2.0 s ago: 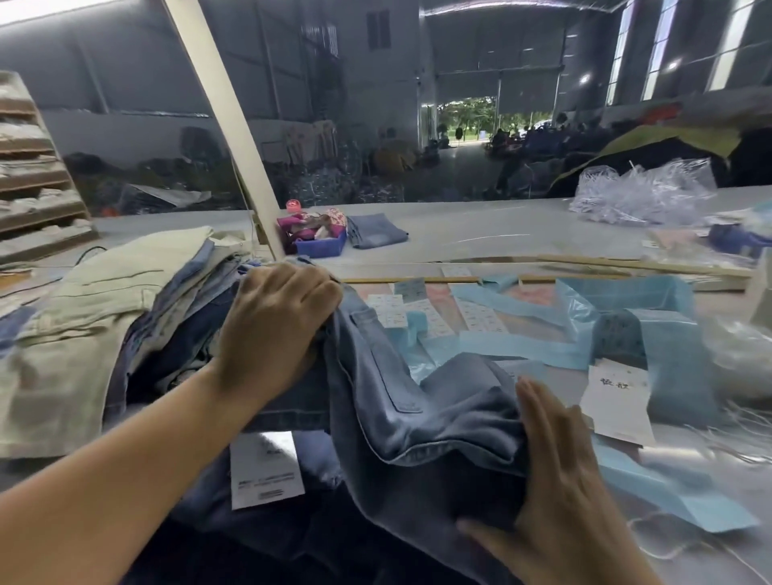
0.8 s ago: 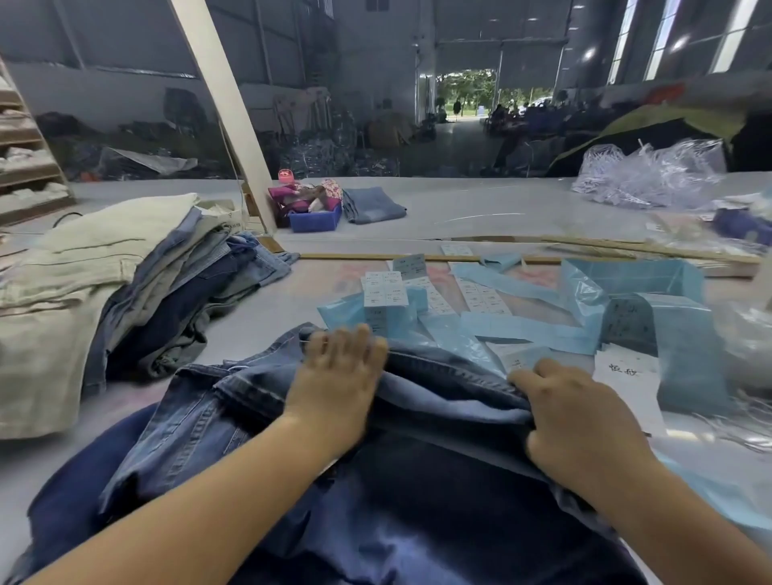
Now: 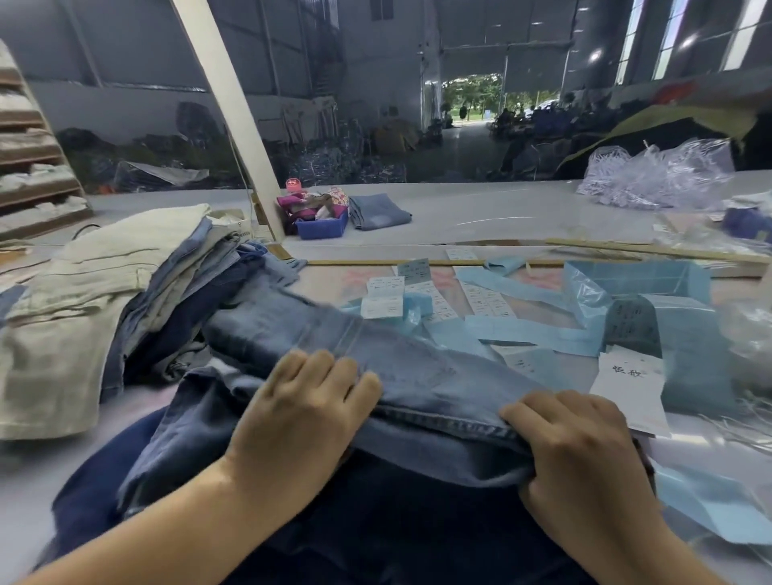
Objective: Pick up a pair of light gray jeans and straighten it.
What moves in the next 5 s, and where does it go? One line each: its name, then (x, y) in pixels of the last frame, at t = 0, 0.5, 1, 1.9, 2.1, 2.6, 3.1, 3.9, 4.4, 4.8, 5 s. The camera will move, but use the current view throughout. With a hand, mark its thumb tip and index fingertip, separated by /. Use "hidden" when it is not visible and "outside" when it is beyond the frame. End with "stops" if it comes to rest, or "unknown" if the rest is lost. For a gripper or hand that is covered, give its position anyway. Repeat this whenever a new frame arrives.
light gray-blue jeans: (422, 392) (408, 446) (422, 443) (451, 443) (437, 442) (410, 449) (407, 452) (428, 456) (461, 439) (478, 480) (478, 485)
left hand: (320, 418)/(349, 389) (308, 522)/(298, 422) (220, 475)/(249, 380) (244, 382)/(235, 378) (252, 369)/(244, 378) (189, 439)/(157, 380) (132, 419)/(146, 415) (320, 374)/(306, 391) (292, 422)/(287, 396) (326, 462)/(329, 430) (355, 504)/(341, 436)
right hand: (555, 482)/(520, 441) (500, 571)/(487, 494) (280, 470)/(299, 438) (323, 418)/(313, 344) (298, 425)/(288, 359) (222, 462)/(251, 446) (254, 451)/(243, 413) (304, 476)/(321, 467) (362, 439)/(346, 427) (376, 446)/(411, 370) (347, 455)/(360, 444)

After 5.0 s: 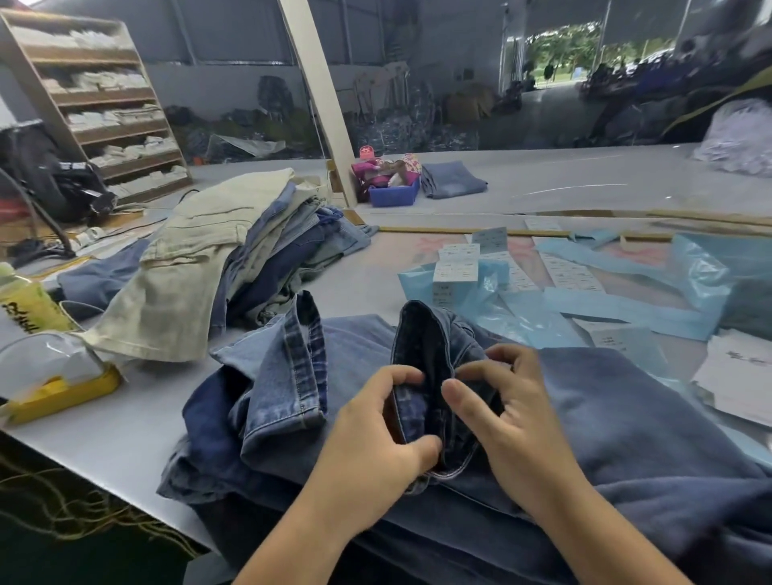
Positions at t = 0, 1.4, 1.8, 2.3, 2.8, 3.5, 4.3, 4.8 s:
light gray-blue jeans: (573, 440) (588, 450) (587, 458) (588, 445) (521, 484) (519, 501) (544, 491) (621, 470)
left hand: (441, 442)/(430, 379) (399, 371)/(398, 382) (412, 333)/(396, 379) (425, 457)/(437, 364) (352, 462)/(356, 393) (403, 369)/(387, 336) (491, 404)/(468, 339) (425, 345)/(411, 323)
right hand: (437, 395)/(447, 389) (461, 421)/(497, 350) (460, 408)/(480, 361) (444, 429)/(417, 350) (510, 364)/(510, 374) (515, 399)/(501, 393) (536, 388)/(546, 381) (486, 478)/(520, 362)

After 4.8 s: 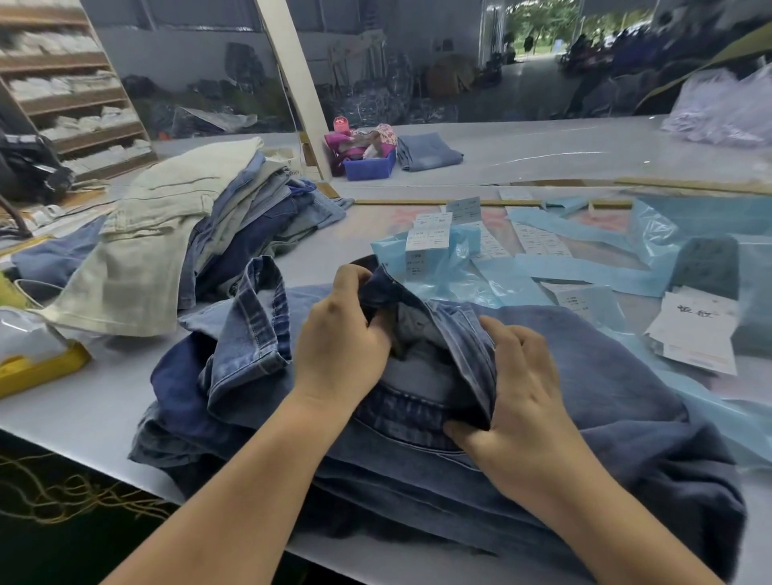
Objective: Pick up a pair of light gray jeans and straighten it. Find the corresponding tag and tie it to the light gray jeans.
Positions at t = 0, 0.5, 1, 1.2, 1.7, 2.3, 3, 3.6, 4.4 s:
light gray-blue jeans: (567, 404) (484, 429) (526, 392) (526, 401) (510, 397) (493, 385) (470, 378) (463, 412) (463, 412)
left hand: (389, 301)/(374, 280) (460, 450)/(432, 304) (364, 355)/(377, 332) (372, 334)/(364, 303) (375, 340)/(356, 303) (322, 333)/(306, 292) (247, 308)/(283, 285) (413, 291)/(399, 290) (426, 271)/(427, 277)
right hand: (447, 422)/(478, 312) (461, 330)/(478, 294) (392, 360)/(428, 263) (380, 372)/(409, 290) (361, 386)/(386, 296) (370, 415)/(380, 339) (456, 398)/(462, 424) (421, 334)/(434, 329) (453, 290)/(453, 284)

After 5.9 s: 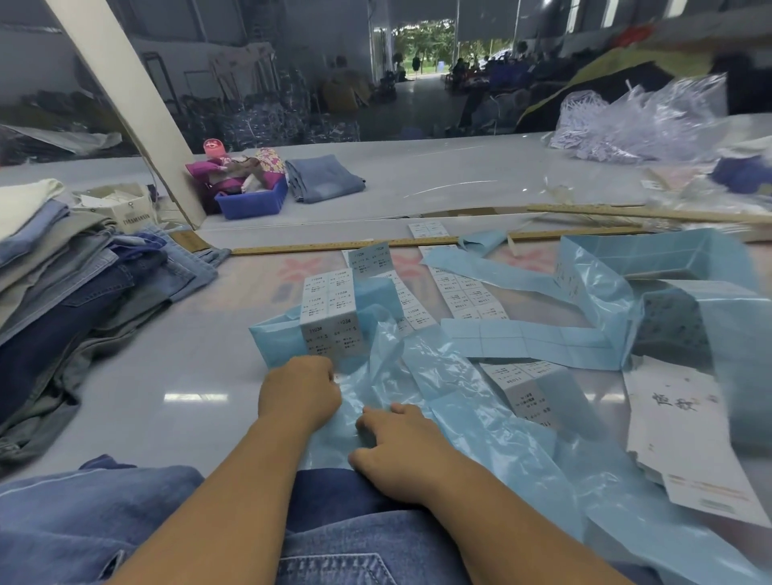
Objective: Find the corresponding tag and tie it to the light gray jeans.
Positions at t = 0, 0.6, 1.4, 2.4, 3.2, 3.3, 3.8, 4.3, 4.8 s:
white paper hang tag: (684, 437) (683, 429) (731, 380) (390, 357) (395, 322) (396, 323) (438, 353) (670, 466) outside
small white sticker label: hidden hidden (389, 359) (350, 344) (400, 318) (399, 322) (441, 347) (761, 485) outside
blue backing strip with white labels: (333, 326) (358, 317) (359, 311) (338, 313) stops
left hand: (326, 374)/(328, 382) (389, 354)/(375, 379) (395, 354)/(388, 367) (342, 329)/(346, 348) (391, 339)/(376, 348) (394, 341)/(379, 351) (428, 333)/(434, 347) outside/(750, 421) outside
right hand: (359, 454)/(356, 434) (681, 458)/(708, 455) (752, 411)/(754, 443) (387, 377)/(381, 376) (404, 336)/(389, 344) (407, 334)/(391, 342) (441, 332)/(423, 358) outside/(744, 521) outside

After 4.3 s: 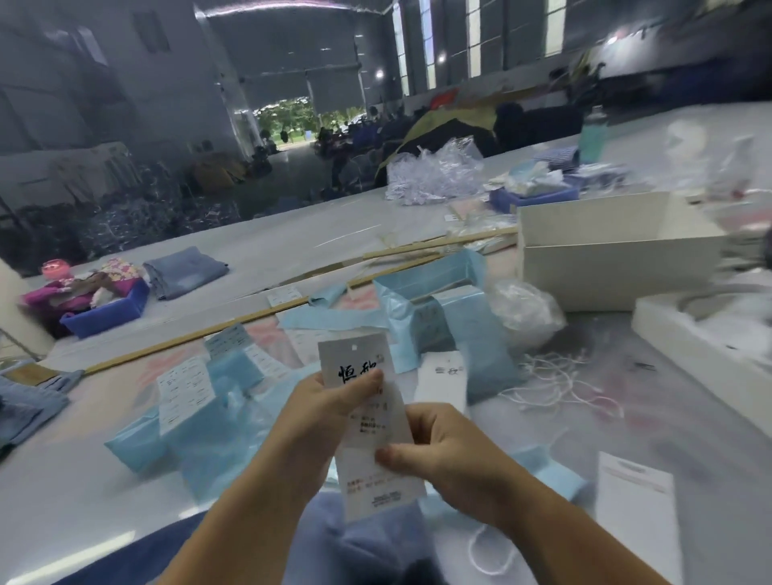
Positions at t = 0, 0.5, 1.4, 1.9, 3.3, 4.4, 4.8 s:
light gray-blue jeans: (356, 549) (356, 549) (356, 549) (356, 549) (356, 549) (310, 563) (306, 557)
white paper hang tag: (369, 427) (511, 424) (519, 442) (497, 462) outside outside outside
small white sticker label: (372, 420) (509, 420) (514, 430) (494, 448) hidden hidden outside
white tag string: hidden (548, 406) (517, 364) (498, 370) outside outside outside
left hand: (382, 376)/(381, 385) (487, 399)/(494, 398) (488, 397)/(505, 404) (479, 387)/(493, 385) outside outside outside
right hand: (375, 460)/(360, 443) (565, 437)/(549, 425) (530, 366)/(527, 376) (477, 370)/(472, 383) outside outside outside

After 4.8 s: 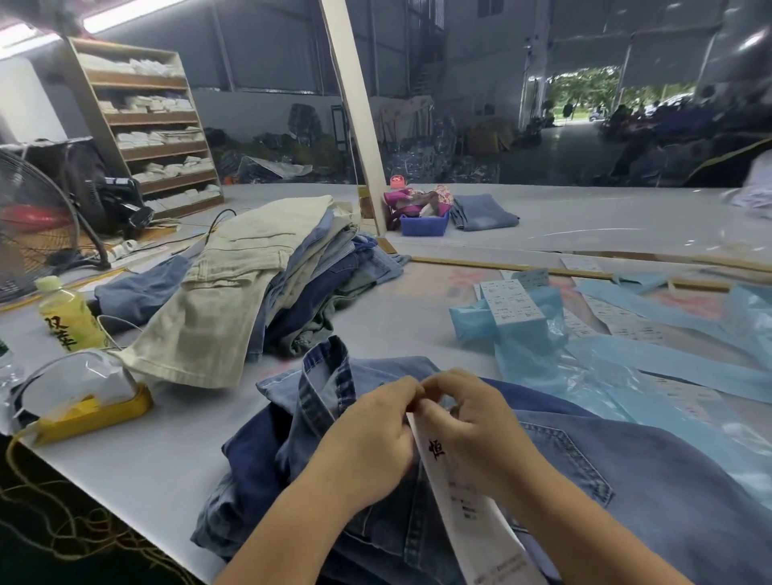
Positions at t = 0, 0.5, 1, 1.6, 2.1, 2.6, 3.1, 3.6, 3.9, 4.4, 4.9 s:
light gray-blue jeans: (567, 489) (568, 480) (560, 482) (555, 477) (553, 482) (565, 489) (580, 489) (648, 508) stops
white paper hang tag: (468, 513) (449, 512) (444, 515) (425, 505) (419, 506) (428, 511) (431, 504) (453, 501) (466, 501) (480, 524) (478, 528)
small white sticker label: (464, 501) (454, 523) (457, 530) (446, 531) (441, 533) (444, 529) (447, 521) (455, 496) (462, 493) (470, 501) (465, 508)
white tag string: (417, 421) (425, 415) (419, 412) (412, 408) (415, 413) (419, 413) (418, 416) (415, 394) (442, 428) (464, 423) (461, 446)
left hand: (404, 419)/(429, 419) (417, 402)/(428, 385) (409, 391)/(411, 401) (387, 400)/(412, 407) (413, 418)/(420, 415) (403, 403)/(424, 399) (419, 412)/(433, 416) (385, 367)/(391, 386) (412, 364)/(423, 376) (454, 411)/(465, 426) (453, 443)/(461, 448)
right hand: (416, 397)/(406, 403) (409, 424)/(431, 444) (418, 426)/(425, 438) (414, 424)/(416, 438) (409, 432)/(406, 436) (424, 424)/(424, 440) (420, 420)/(424, 439) (434, 425)/(426, 416) (466, 438)/(456, 442) (467, 448)/(456, 439) (468, 456)/(462, 448)

